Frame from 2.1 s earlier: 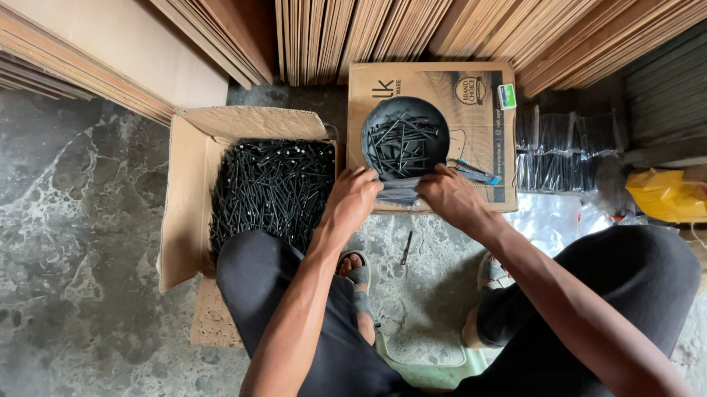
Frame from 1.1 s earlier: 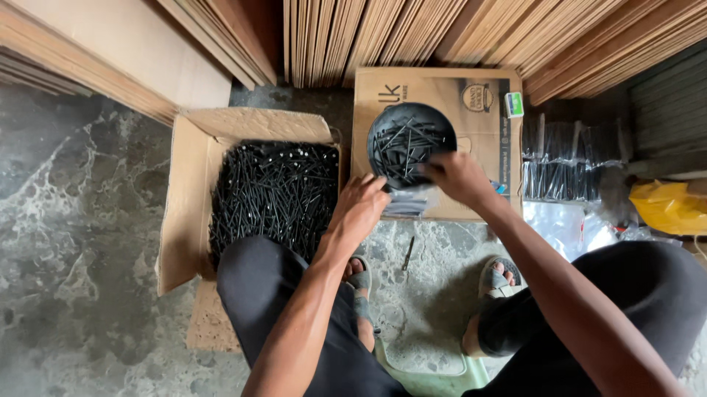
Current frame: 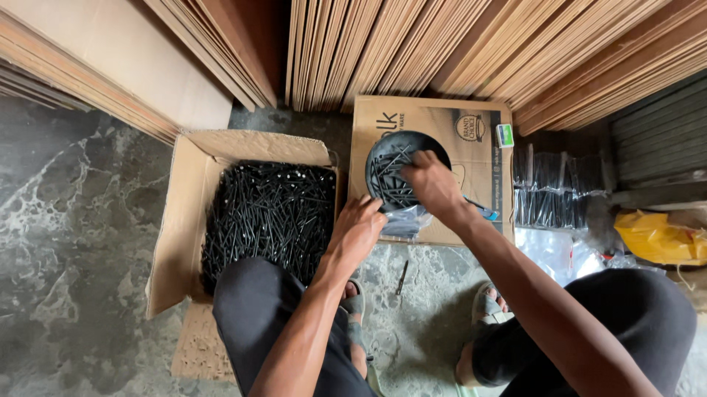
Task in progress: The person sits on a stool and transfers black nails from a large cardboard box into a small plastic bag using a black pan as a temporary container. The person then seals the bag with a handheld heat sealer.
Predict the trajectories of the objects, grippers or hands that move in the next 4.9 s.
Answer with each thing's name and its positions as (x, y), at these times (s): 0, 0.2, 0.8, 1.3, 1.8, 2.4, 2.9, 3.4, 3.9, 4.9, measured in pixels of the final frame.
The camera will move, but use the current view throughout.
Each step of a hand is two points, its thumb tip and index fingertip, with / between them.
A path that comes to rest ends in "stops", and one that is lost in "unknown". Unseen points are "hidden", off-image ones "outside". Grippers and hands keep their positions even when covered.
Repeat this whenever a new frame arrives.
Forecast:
bunch of black nails: hidden hidden (419, 173) (415, 220) hidden hidden hidden hidden hidden hidden
bunch of black nails: hidden hidden hidden hidden hidden hidden hidden hidden (444, 193) (421, 219)
right hand: (405, 177)/(403, 175) (399, 183)/(400, 184) (427, 181)/(424, 181) (434, 221)/(432, 220) (403, 220)/(400, 225) (430, 227)/(430, 232) (443, 196)/(439, 192) (423, 204)/(423, 196) (448, 195)/(452, 195) (441, 222)/(444, 222)

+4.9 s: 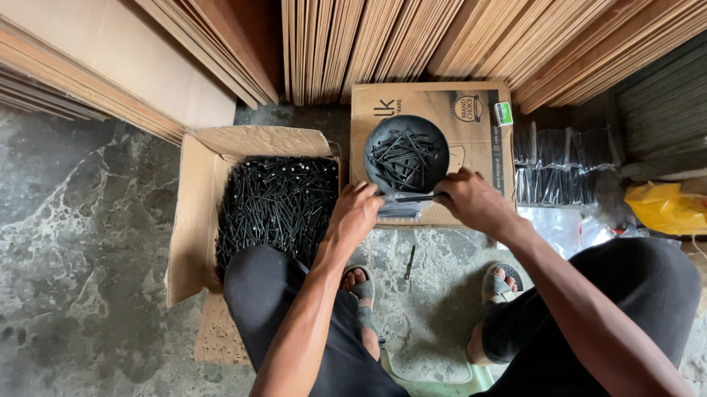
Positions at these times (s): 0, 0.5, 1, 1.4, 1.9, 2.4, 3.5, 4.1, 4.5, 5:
bunch of black nails: hidden hidden hidden hidden hidden hidden (392, 153) (426, 175) (397, 203) (397, 207)
right hand: (437, 200)/(440, 200) (442, 195)/(446, 197) (423, 199)/(427, 201) (402, 217)/(409, 204) (427, 214)/(425, 216) (411, 190)/(415, 183) (396, 172)/(394, 163) (419, 184)/(420, 180) (408, 214)/(404, 201) (412, 215)/(407, 208)

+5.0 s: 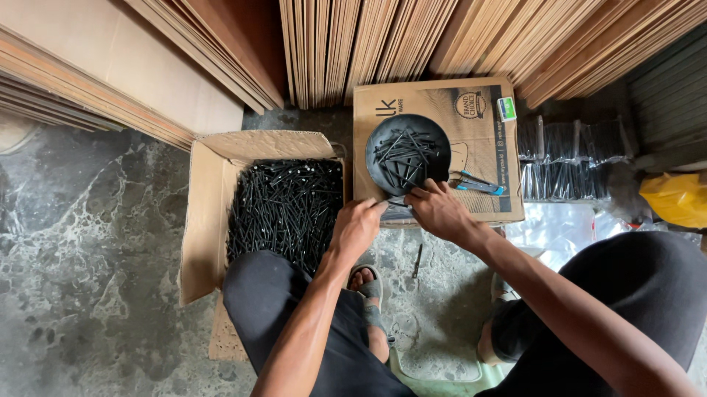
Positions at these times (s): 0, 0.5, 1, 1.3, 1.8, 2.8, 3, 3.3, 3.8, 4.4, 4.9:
small clear plastic bag: (398, 211) (406, 210) (405, 211) (409, 212) (407, 213) (402, 212) (403, 211) (398, 210) (399, 211) (398, 211) (412, 216)
left hand: (378, 211)/(388, 207) (395, 212)/(392, 213) (392, 221)/(387, 221) (396, 213)/(398, 207) (399, 212)/(402, 208) (396, 210)/(399, 207) (395, 211)/(396, 206) (394, 211)/(394, 211) (395, 213)/(395, 213) (396, 210)/(400, 203) (396, 215)/(397, 216)
right hand: (414, 212)/(410, 205) (420, 213)/(415, 208) (418, 219)/(409, 210) (425, 216)/(419, 204) (415, 218)/(420, 209) (403, 216)/(403, 213) (408, 204)/(407, 202) (401, 211)/(397, 204) (402, 209)/(399, 205) (407, 215)/(403, 209) (430, 227)/(435, 218)

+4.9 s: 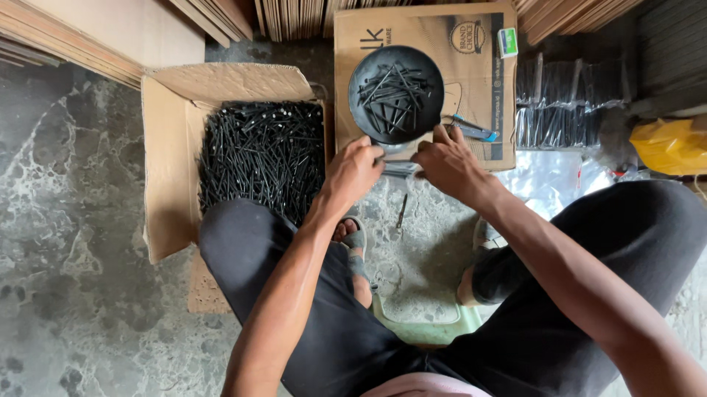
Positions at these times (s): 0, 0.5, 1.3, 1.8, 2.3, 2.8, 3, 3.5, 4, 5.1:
small clear plastic bag: (398, 164) (397, 156) (386, 148) (386, 147) (386, 151) (385, 155) (388, 153) stops
bunch of black nails: hidden hidden (409, 96) (409, 100) (419, 97) (391, 148) (393, 150) hidden hidden hidden
left hand: (380, 163)/(381, 164) (379, 159)/(375, 156) (360, 154)/(359, 159) (360, 151)/(364, 157) (363, 153)/(364, 158) (361, 154)/(365, 156) (360, 152)/(363, 155) (386, 152)/(381, 124) (369, 148)/(369, 140) (368, 152)/(367, 150)
right hand: (417, 176)/(422, 166) (417, 164)/(422, 170) (422, 107)/(421, 102) (420, 109)/(420, 108) (414, 128)/(413, 125) (409, 157)/(405, 147) (407, 158)/(405, 149) (415, 152)/(411, 148) (423, 157)/(412, 151) (406, 115)/(410, 107)

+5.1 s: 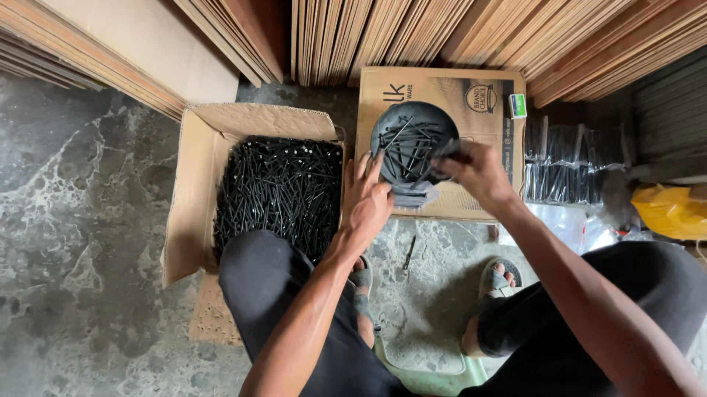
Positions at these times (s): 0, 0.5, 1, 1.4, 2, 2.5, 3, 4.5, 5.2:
bunch of black nails: (444, 152) (410, 191) hidden hidden hidden hidden hidden hidden hidden
right hand: (430, 166)/(434, 158) (427, 201)/(426, 200) (430, 197)/(432, 188) (439, 170)/(444, 167) (434, 173)/(438, 169) (424, 165)/(424, 166) (423, 172)/(422, 164) (410, 160)/(406, 160) (408, 196)/(408, 198)

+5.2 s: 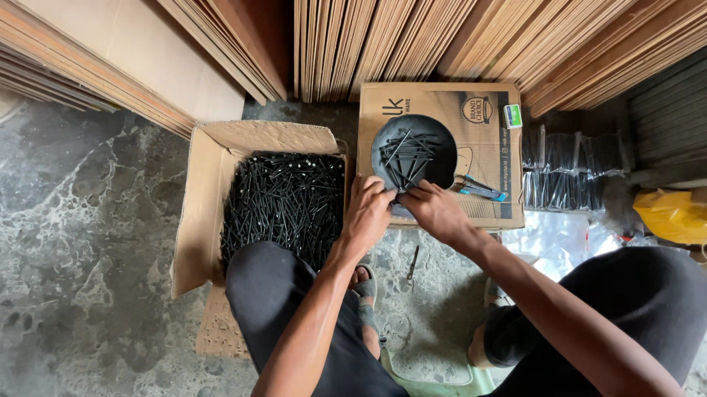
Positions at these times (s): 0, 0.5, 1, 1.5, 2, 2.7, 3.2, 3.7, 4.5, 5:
bunch of black nails: hidden hidden hidden hidden hidden (415, 153) (432, 161) (420, 201) (415, 198) hidden
left hand: (389, 205)/(395, 195) (386, 206)/(395, 203) (382, 206)/(382, 206) (387, 203)/(385, 209) (384, 207)/(383, 209) (384, 209)/(385, 212) (385, 206)/(386, 207) stops
right hand: (407, 204)/(407, 206) (419, 220)/(416, 210) (424, 213)/(415, 213) (425, 211)/(424, 210) (418, 164)/(412, 154) (421, 167)/(422, 168) (428, 173)/(438, 173) (442, 209)/(438, 201) (427, 218)/(427, 204) (429, 218)/(431, 222)

